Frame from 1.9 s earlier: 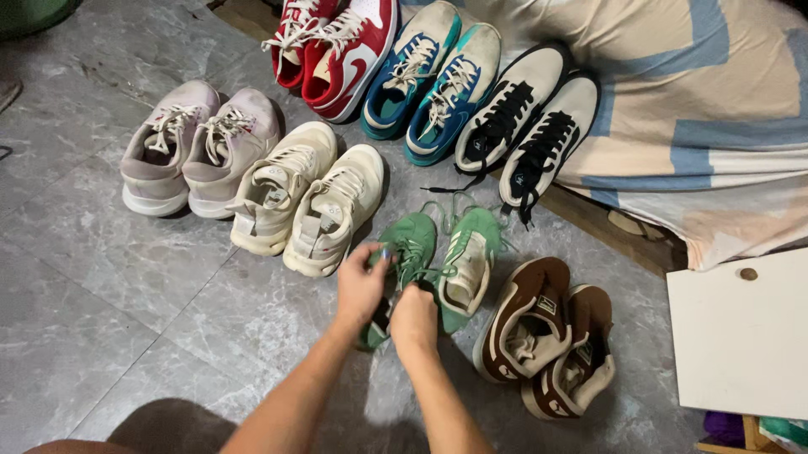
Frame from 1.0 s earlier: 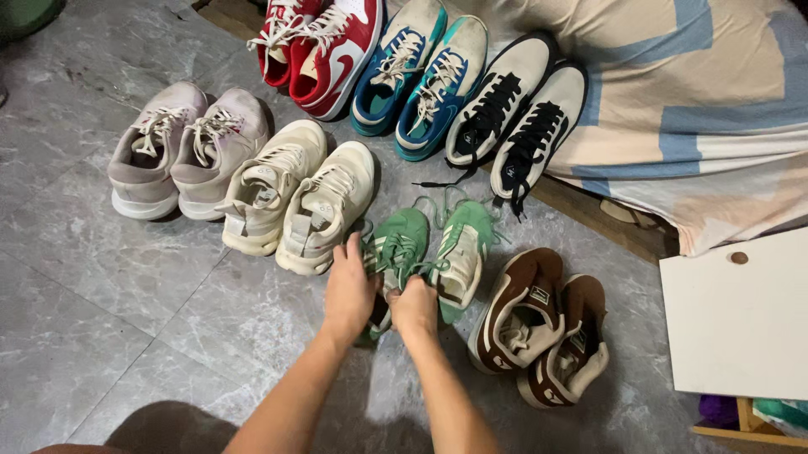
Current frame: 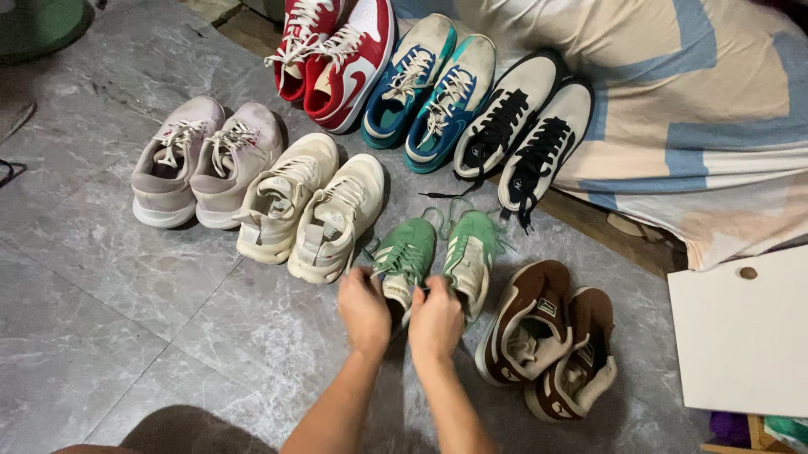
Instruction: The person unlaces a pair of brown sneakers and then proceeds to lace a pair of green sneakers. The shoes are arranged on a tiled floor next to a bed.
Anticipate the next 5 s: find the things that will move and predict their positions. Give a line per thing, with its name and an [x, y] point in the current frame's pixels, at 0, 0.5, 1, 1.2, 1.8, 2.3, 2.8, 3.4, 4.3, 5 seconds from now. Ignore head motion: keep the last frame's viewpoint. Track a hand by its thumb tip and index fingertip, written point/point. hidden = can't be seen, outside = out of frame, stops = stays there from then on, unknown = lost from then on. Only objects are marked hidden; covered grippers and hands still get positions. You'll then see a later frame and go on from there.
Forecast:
left hand: [373, 276]/[367, 272] [370, 277]/[368, 270] [370, 273]/[368, 271] [369, 273]/[368, 271] [368, 276]/[367, 274] [378, 280]/[366, 257] [391, 282]/[394, 273] [411, 291]/[412, 285] [329, 234]/[319, 213] [391, 292]/[395, 272]
right hand: [420, 292]/[430, 289] [390, 282]/[388, 280] [392, 271]/[393, 272] [388, 268]/[386, 269] [413, 248]/[395, 227] [411, 293]/[408, 271] [422, 291]/[431, 285] [426, 290]/[423, 290] [428, 291]/[427, 292] [430, 290]/[424, 280]

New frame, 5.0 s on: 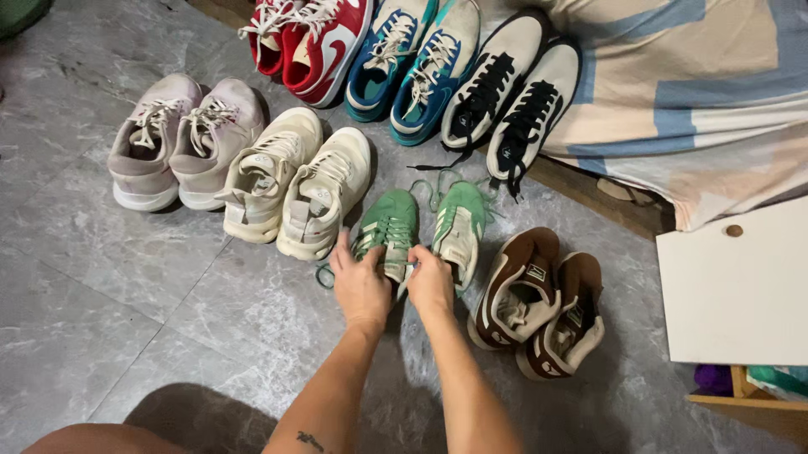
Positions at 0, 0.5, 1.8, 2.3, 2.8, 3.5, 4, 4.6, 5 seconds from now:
left hand: [380, 269]/[383, 248] [367, 255]/[336, 241] [355, 244]/[353, 259] [358, 247]/[357, 262] [356, 245]/[356, 262] [361, 245]/[358, 260] [359, 246]/[357, 264] [360, 255]/[356, 242] [392, 253]/[397, 242]
right hand: [420, 264]/[413, 254] [417, 281]/[409, 279] [385, 262]/[383, 247] [374, 251]/[380, 245] [438, 246]/[433, 240] [444, 241]/[440, 232] [385, 248]/[383, 245] [421, 236]/[419, 234] [413, 267]/[418, 271]

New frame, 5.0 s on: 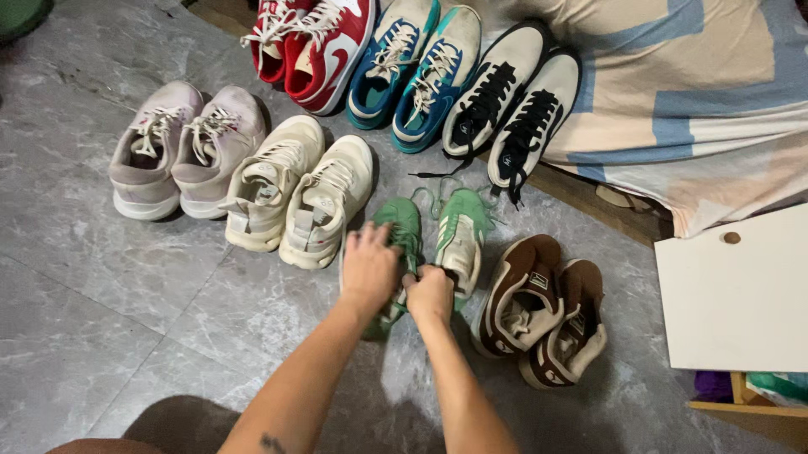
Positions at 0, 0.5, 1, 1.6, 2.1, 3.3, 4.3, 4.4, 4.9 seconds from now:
green shoelace: [403, 243] [379, 235] [386, 239] [380, 243] [390, 240] [390, 239] [398, 241] [398, 240] [387, 236]
left hand: [390, 260]/[396, 250] [331, 200]/[338, 206] [350, 247]/[344, 245] [394, 270]/[399, 243] [395, 267]/[398, 258] [404, 266]/[400, 257] [394, 258]/[384, 258] [392, 261]/[388, 257] [375, 198]/[375, 203]
right hand: [411, 274]/[416, 277] [411, 274]/[418, 282] [411, 275]/[422, 291] [415, 277]/[414, 287] [410, 272]/[414, 286] [414, 274]/[421, 259] [411, 271]/[424, 266] stops

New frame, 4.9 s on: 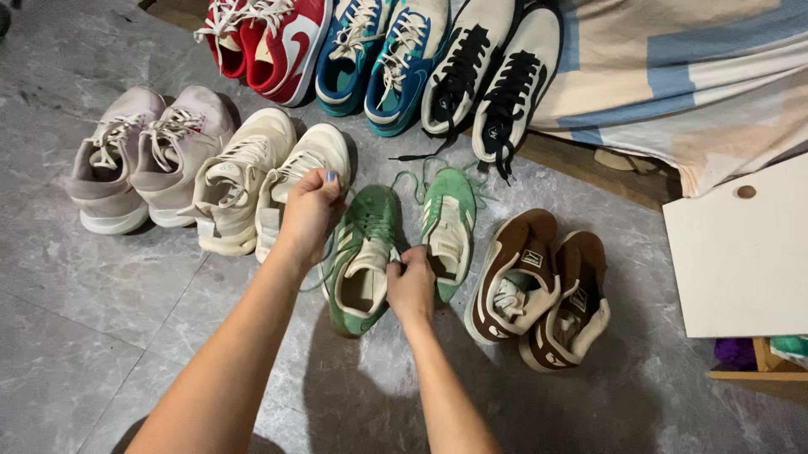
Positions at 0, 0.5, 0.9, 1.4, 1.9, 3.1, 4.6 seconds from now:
left hand: [344, 188]/[345, 193] [376, 260]/[377, 250] [309, 225]/[306, 224] [356, 261]/[342, 255] [325, 252]/[320, 248] [324, 250]/[321, 253] [342, 261]/[352, 243]
right hand: [394, 262]/[405, 257] [394, 261]/[403, 257] [395, 260]/[404, 263] [389, 274]/[378, 239] [391, 271]/[388, 261] [374, 239]/[369, 238] [387, 265]/[383, 244]

